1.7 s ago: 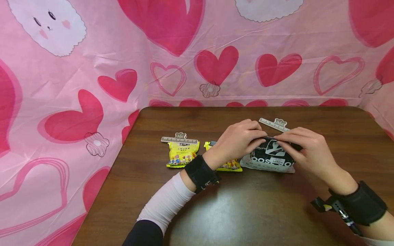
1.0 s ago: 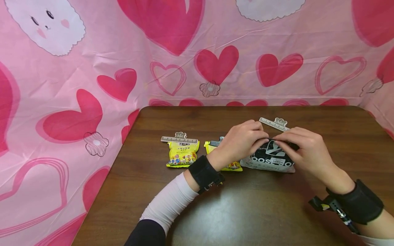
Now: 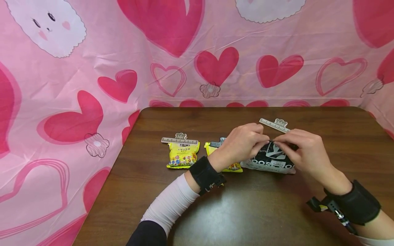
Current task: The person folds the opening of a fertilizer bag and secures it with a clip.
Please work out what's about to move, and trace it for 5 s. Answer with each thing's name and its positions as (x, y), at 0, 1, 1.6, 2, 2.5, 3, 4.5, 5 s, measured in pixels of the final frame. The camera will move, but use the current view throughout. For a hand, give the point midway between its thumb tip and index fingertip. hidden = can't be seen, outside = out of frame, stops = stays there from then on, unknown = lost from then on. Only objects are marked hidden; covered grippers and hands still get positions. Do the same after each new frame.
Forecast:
right hand: (274, 144) (280, 145) (282, 145) (285, 146) (295, 148) (297, 150) (308, 152) (308, 153)

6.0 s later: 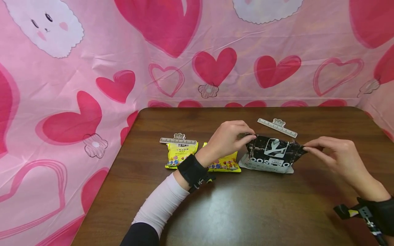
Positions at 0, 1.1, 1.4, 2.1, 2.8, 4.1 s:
right hand: (305, 150) (301, 137) (291, 128) (277, 124) (277, 127) (280, 126)

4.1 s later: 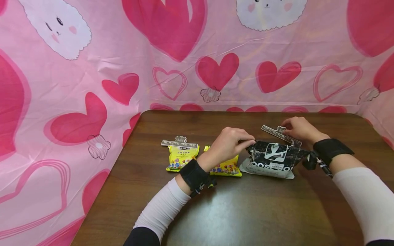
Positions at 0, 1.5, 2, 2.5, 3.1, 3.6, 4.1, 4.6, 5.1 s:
piano key patterned bag clip: (281, 135) (288, 128) (291, 133) (288, 143) (283, 147) stops
right hand: (281, 130) (293, 125) (296, 130) (292, 139) (287, 143) (285, 143) stops

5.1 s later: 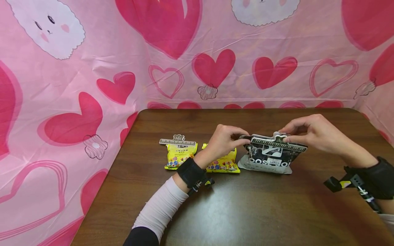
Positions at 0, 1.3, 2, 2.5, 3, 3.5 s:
black and white fertilizer bag: (270, 155) (269, 155) (272, 156) (283, 157) (285, 155) (283, 153)
piano key patterned bag clip: (279, 143) (279, 141) (281, 141) (291, 138) (289, 134) (283, 132)
left hand: (248, 140) (248, 139) (250, 138) (261, 137) (260, 133) (255, 131)
right hand: (281, 139) (293, 149) (295, 147) (305, 143) (304, 138) (296, 137)

